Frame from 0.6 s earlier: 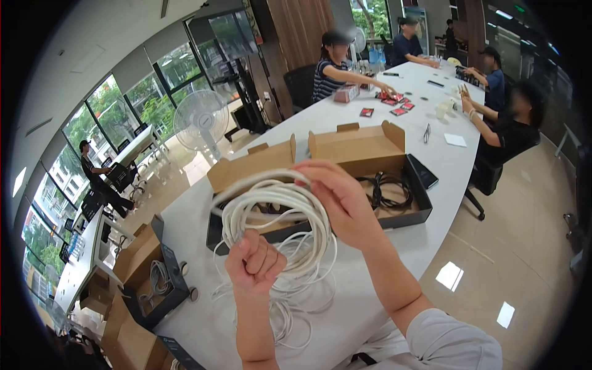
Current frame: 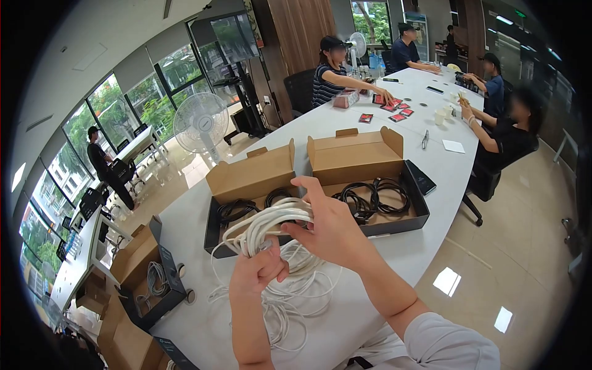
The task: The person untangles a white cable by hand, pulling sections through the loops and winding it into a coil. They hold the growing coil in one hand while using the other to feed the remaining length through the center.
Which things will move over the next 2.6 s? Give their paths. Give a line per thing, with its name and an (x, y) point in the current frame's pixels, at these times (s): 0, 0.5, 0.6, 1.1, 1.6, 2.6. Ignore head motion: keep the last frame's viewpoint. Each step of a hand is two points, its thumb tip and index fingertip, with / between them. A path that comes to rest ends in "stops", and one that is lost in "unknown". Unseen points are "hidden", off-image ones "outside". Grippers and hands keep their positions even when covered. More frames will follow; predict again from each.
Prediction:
coiled thick white cable: (276, 236) (298, 221) (302, 216) (330, 194) (303, 230) (255, 218)
left hand: (272, 251)/(272, 254) (251, 237)/(260, 202) (249, 231)/(264, 210) (270, 248)/(264, 242) (291, 262)/(222, 204) (219, 221)/(231, 237)
right hand: (291, 227)/(296, 198) (312, 194)/(307, 187) (316, 188)/(311, 181) (341, 161)/(336, 158) (312, 200)/(302, 190) (295, 204)/(292, 170)

